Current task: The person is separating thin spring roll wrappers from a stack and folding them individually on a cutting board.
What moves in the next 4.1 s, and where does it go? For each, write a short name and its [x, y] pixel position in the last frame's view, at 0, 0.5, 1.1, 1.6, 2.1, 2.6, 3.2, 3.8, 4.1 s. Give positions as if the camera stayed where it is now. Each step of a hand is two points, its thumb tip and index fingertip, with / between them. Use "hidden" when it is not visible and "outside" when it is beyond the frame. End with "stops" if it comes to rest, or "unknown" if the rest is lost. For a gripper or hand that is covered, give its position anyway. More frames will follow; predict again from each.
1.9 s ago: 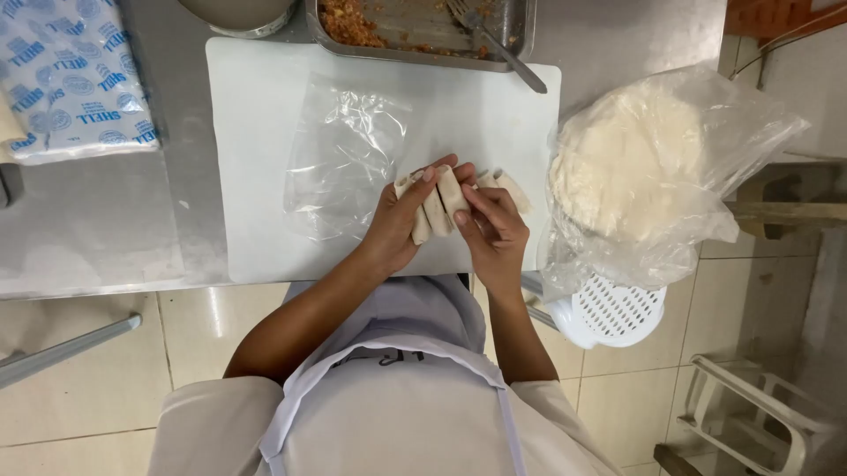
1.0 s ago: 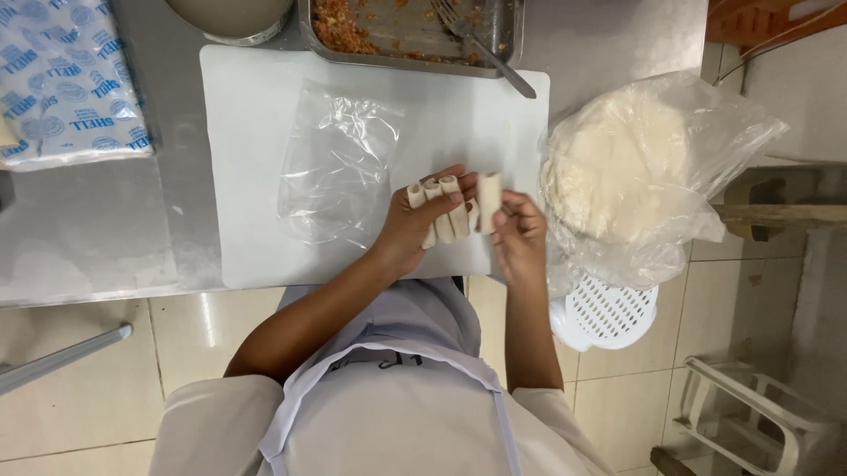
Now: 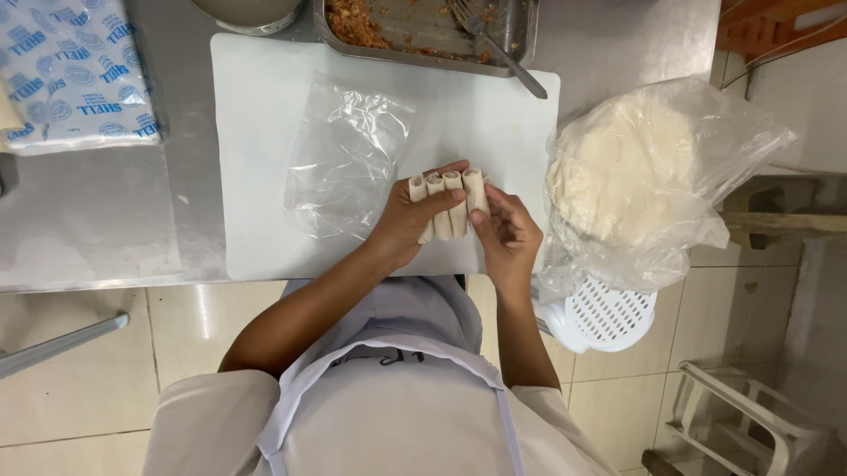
bunch of spring rolls: [442, 206] [441, 209] [439, 210] [435, 206] [442, 193] [489, 215] [431, 198] [425, 176] [421, 168]
single spring roll: [475, 196] [476, 200] [470, 203] [459, 198] [461, 189] [513, 220] hidden hidden hidden
small clear plastic bag: [348, 159] [348, 159] [348, 159] [348, 159] [348, 159] [349, 163] [384, 165] [433, 192] [427, 193]
left hand: [463, 192]/[463, 161] [459, 195]/[460, 167] [461, 197]/[462, 168] [444, 177]/[450, 149] [358, 220]/[343, 147] [369, 217]/[363, 224] [464, 231]/[463, 235] [438, 262]/[439, 264] [422, 269]/[424, 268]
right hand: [473, 210]/[488, 182] [482, 208]/[487, 185] [476, 212]/[483, 183] [456, 214]/[469, 177] [434, 215]/[475, 164] [468, 239]/[529, 203] [429, 223]/[467, 186] [419, 187]/[438, 203] [427, 166]/[427, 150]

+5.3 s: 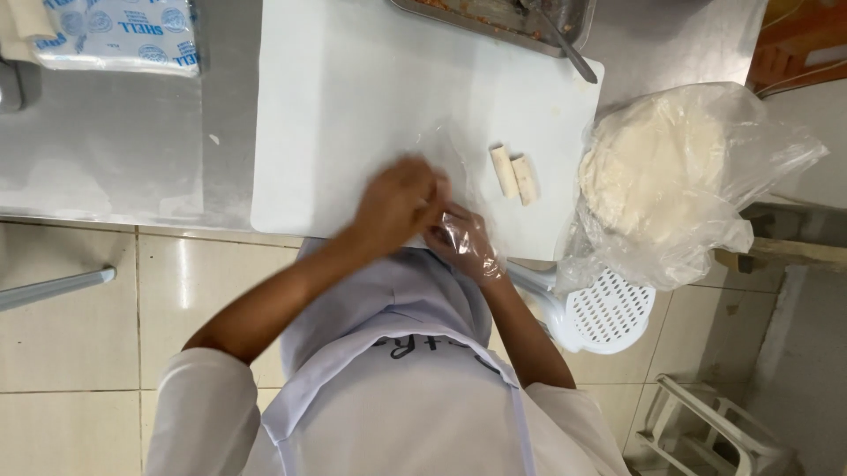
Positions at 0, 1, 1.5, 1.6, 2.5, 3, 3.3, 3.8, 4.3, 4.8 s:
single spring roll: [525, 180] [525, 180] [525, 180] [525, 180] [525, 180] [547, 179] [495, 170] [491, 168] [492, 175] [487, 175]
small clear plastic bag: [457, 205] [434, 202] [435, 200] [435, 198] [457, 206] [448, 208] stops
left hand: [447, 193]/[433, 192] [376, 198]/[370, 181] [395, 188]/[390, 163] [395, 186]/[393, 163] [442, 171]/[431, 128] [509, 192]/[509, 156] [487, 168]/[486, 150] [490, 169]/[490, 144] [490, 181]/[491, 151] [485, 186]/[485, 154]
right hand: [420, 230]/[430, 220] [417, 226]/[423, 210] [432, 210]/[433, 194] [433, 208]/[433, 188] [515, 253]/[506, 247] [544, 196]/[557, 174] [519, 175]/[526, 158] [507, 183]/[527, 155] [511, 188]/[531, 161] [488, 201]/[526, 158]

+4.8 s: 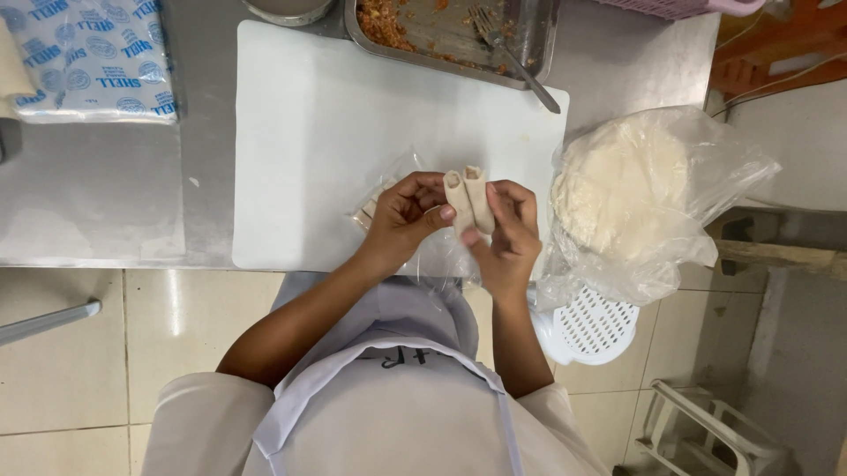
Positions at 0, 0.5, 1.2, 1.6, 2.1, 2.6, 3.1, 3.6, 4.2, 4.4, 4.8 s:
bunch of spring rolls: [367, 212] [367, 212] [367, 212] [367, 212] [367, 212] [367, 212] [367, 212] [367, 212] [397, 212] [395, 210] [409, 216]
single spring roll: [458, 201] [405, 201] outside outside [544, 169] [485, 295] [436, 222] [436, 221] [419, 193] stops
single spring roll: [478, 198] [414, 183] outside outside [556, 162] [490, 289] [448, 221] [450, 219] [427, 180] stops
small clear plastic bag: [423, 231] [423, 231] [423, 231] [423, 231] [427, 224] [418, 210] [413, 223] [424, 225] [415, 213] stops
left hand: [456, 211]/[455, 180] [398, 213]/[396, 160] [317, 197]/[311, 169] [322, 202]/[318, 177] [447, 287]/[445, 243] [478, 278]/[498, 268] [468, 214]/[465, 218] [476, 221]/[473, 217] [405, 120]/[400, 118] [403, 171]/[400, 169] [404, 179]/[411, 159]
right hand: [459, 226]/[493, 183] [411, 218]/[426, 166] outside outside [555, 186]/[592, 135] [466, 296]/[540, 281] [429, 233]/[483, 219] [488, 269]/[523, 249] [498, 242]/[499, 213] [478, 242]/[489, 203] [466, 234]/[483, 200]

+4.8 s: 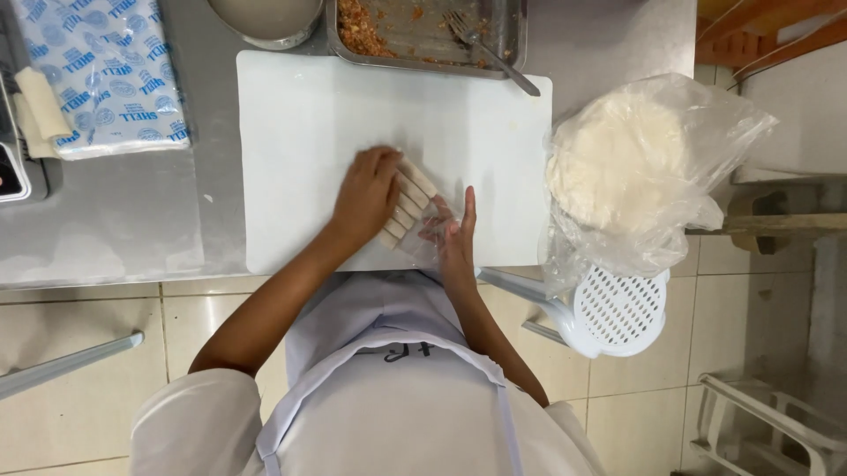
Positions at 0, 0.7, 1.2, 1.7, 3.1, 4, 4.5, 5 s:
small clear plastic bag: [416, 213] [411, 209] [430, 214] [420, 215] outside [19, 101] hidden hidden
left hand: [395, 177]/[400, 158] [361, 147]/[406, 136] [436, 210]/[435, 165] [445, 282]/[445, 264] [113, 322]/[109, 312] [1, 127]/outside unknown
right hand: [458, 221]/[475, 190] [477, 225]/[479, 198] [461, 238]/[488, 206] [458, 293]/[501, 232] [24, 138]/outside [336, 155]/[322, 122] [560, 173]/[623, 129] [586, 184]/[636, 165]

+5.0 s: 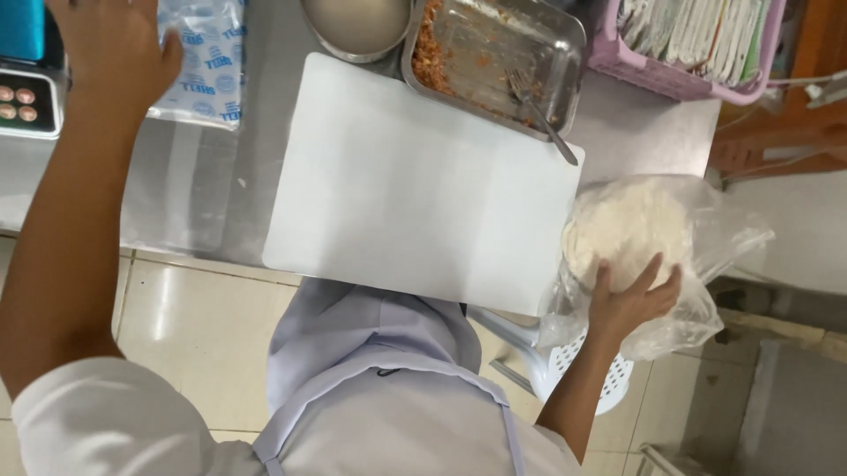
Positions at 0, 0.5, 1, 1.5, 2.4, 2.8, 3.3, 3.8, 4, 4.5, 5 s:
large plastic bag of wrappers: [642, 258] [641, 265] [621, 250] [623, 249] [623, 254] [626, 251] [626, 252] [621, 253] [620, 256] [619, 262] [645, 253]
thin stack of round wrappers: hidden hidden hidden hidden [631, 242] [628, 238] [635, 241] [646, 246] [647, 249] [671, 258] [786, 308]
left hand: [169, 19]/outside [462, 219]/[469, 199] [604, 311]/[608, 288] [558, 245]/[600, 216] [555, 241]/[562, 241] [558, 243]/[563, 243] [566, 251]/[589, 241] [575, 255]/[598, 251] [572, 256]/[599, 250] [574, 301]/[607, 275] [601, 308]/[626, 262]
right hand: [607, 258]/[659, 254] [711, 302]/[728, 296] [534, 284]/[553, 269] [650, 309]/[656, 309] [589, 235]/[612, 244] [598, 232]/[612, 246] [631, 234]/[624, 252] [630, 244]/[623, 254] [575, 261]/[622, 251] [705, 259]/[691, 260] outside

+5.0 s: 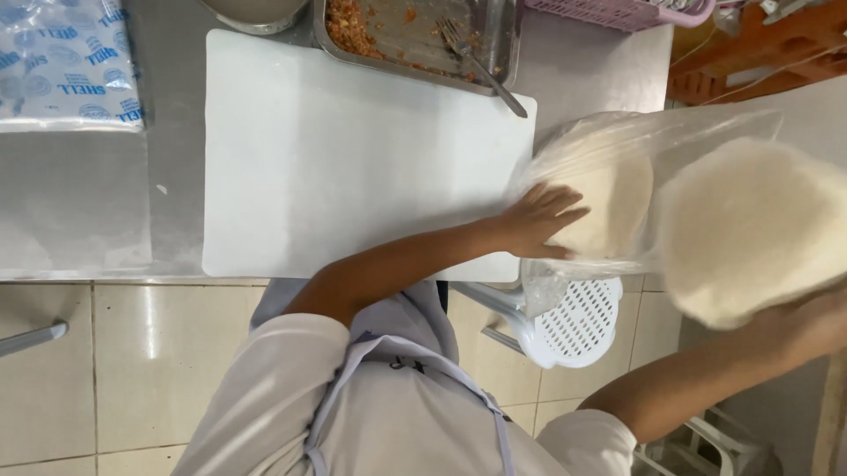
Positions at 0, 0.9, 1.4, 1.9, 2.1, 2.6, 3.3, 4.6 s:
thin stack of round wrappers: [752, 231] [455, 218] [364, 196] [380, 202] [379, 208] [382, 212] [363, 235] [258, 159]
single translucent wrapper: hidden hidden hidden hidden [371, 236] [355, 211] [355, 209] [471, 174]
left hand: [571, 260]/[591, 208] [302, 217]/[319, 210] [307, 194]/[311, 184] [337, 210]/[344, 210] [323, 206]/[335, 212] [356, 222]/[357, 207] [340, 213]/[347, 199] [197, 174]/[196, 185]
right hand: outside [462, 239]/[439, 218] [341, 268]/[336, 258] [360, 215]/[353, 232] [390, 209]/[381, 224] [357, 214]/[376, 193] [339, 221]/[359, 189] [533, 173]/[521, 159]

